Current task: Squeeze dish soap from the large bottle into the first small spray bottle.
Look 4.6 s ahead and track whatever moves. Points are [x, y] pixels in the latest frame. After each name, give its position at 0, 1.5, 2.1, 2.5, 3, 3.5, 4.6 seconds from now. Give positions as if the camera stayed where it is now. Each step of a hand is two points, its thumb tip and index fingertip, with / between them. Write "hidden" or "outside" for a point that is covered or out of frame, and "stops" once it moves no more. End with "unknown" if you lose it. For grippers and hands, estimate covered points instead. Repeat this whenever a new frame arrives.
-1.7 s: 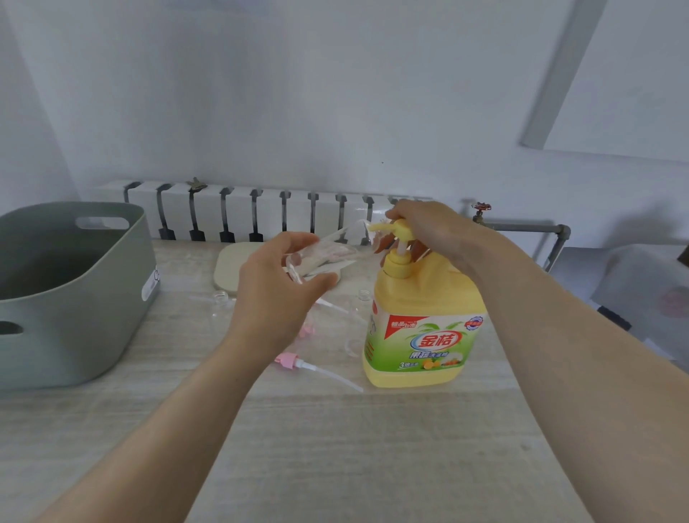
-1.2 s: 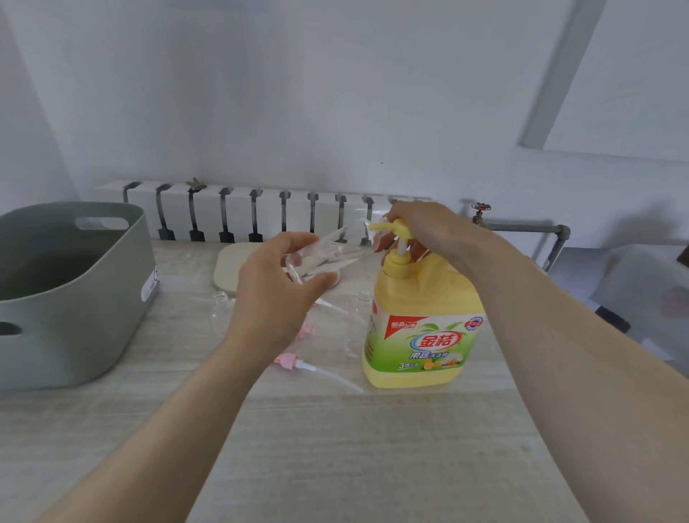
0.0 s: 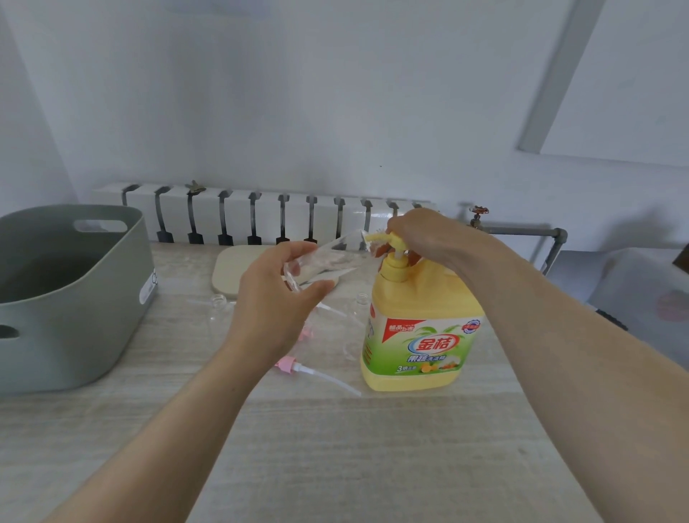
right hand: [396, 228]/[395, 248] [397, 226]/[397, 247] [389, 215]/[386, 243] [391, 218]/[393, 251] [395, 228]/[387, 247] [385, 206]/[372, 233] [392, 224]/[390, 260]

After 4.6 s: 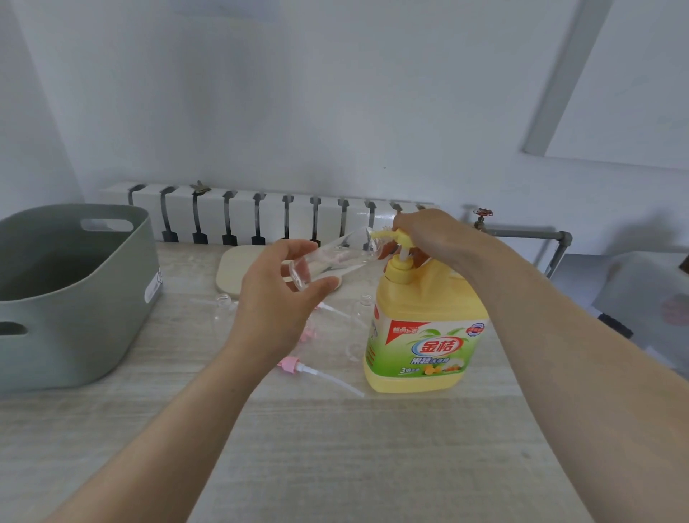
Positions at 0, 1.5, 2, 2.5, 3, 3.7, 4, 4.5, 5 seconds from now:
right hand: [396, 225]/[394, 261] [386, 212]/[386, 243] [397, 221]/[395, 250] [391, 223]/[381, 256] [392, 205]/[383, 235] [399, 225]/[398, 249] [398, 230]/[393, 251] [391, 206]/[376, 239] [388, 214]/[383, 252]

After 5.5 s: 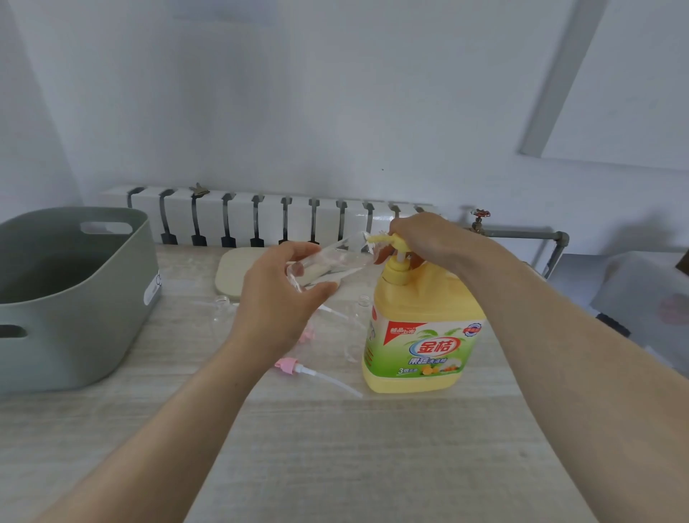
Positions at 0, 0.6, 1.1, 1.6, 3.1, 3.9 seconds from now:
right hand: [401, 233]/[403, 248] [388, 206]/[372, 241] [388, 217]/[387, 254] [393, 226]/[387, 256] [399, 237]/[391, 250] [388, 199]/[380, 234]

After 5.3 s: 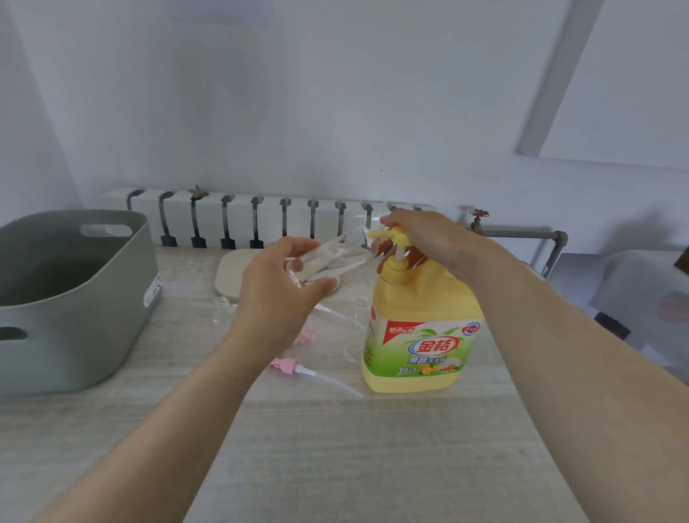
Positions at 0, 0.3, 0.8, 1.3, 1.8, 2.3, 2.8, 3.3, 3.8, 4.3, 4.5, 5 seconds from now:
right hand: [385, 214]/[380, 247] [384, 203]/[379, 237] [390, 215]/[385, 242] [394, 229]/[387, 246] [385, 202]/[376, 239] [387, 214]/[376, 240] [392, 228]/[390, 249] [383, 221]/[380, 252] [381, 204]/[388, 235] [395, 233]/[389, 251] [392, 234]/[384, 251] [383, 207]/[382, 235]

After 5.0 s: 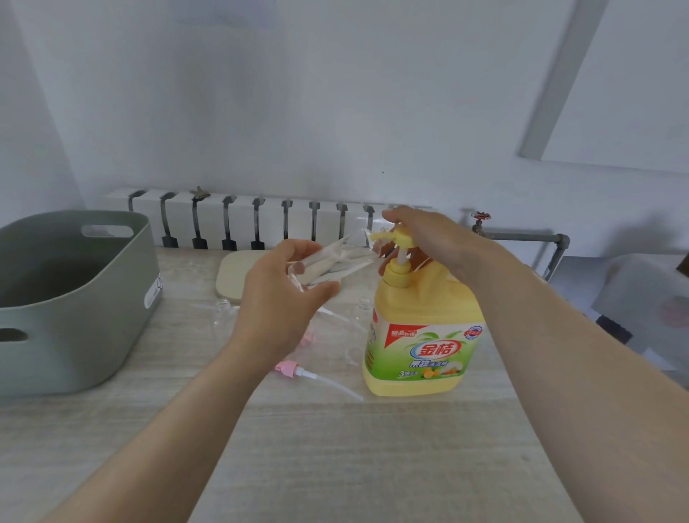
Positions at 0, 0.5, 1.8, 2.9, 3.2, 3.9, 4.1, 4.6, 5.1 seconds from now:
right hand: [385, 210]/[384, 238] [398, 232]/[387, 250] [388, 194]/[384, 225] [387, 228]/[382, 255] [381, 201]/[383, 235] [389, 221]/[382, 249] [392, 229]/[392, 252] [380, 222]/[379, 252] [386, 192]/[375, 221]

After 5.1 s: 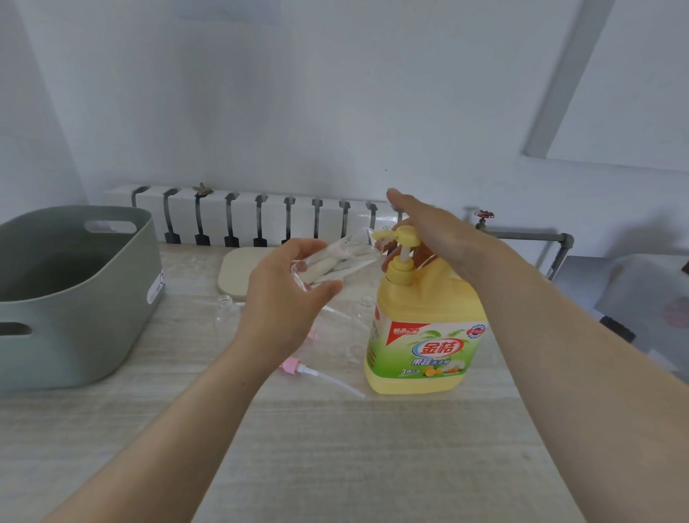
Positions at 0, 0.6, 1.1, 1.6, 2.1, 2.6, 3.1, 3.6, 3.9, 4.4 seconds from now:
right hand: [390, 189]/[378, 219] [395, 231]/[393, 256] [389, 223]/[387, 253] [386, 196]/[382, 213] [393, 218]/[386, 248] [396, 232]/[392, 255] [389, 196]/[376, 241] [390, 217]/[389, 254] [396, 233]/[396, 250] [389, 218]/[386, 246]

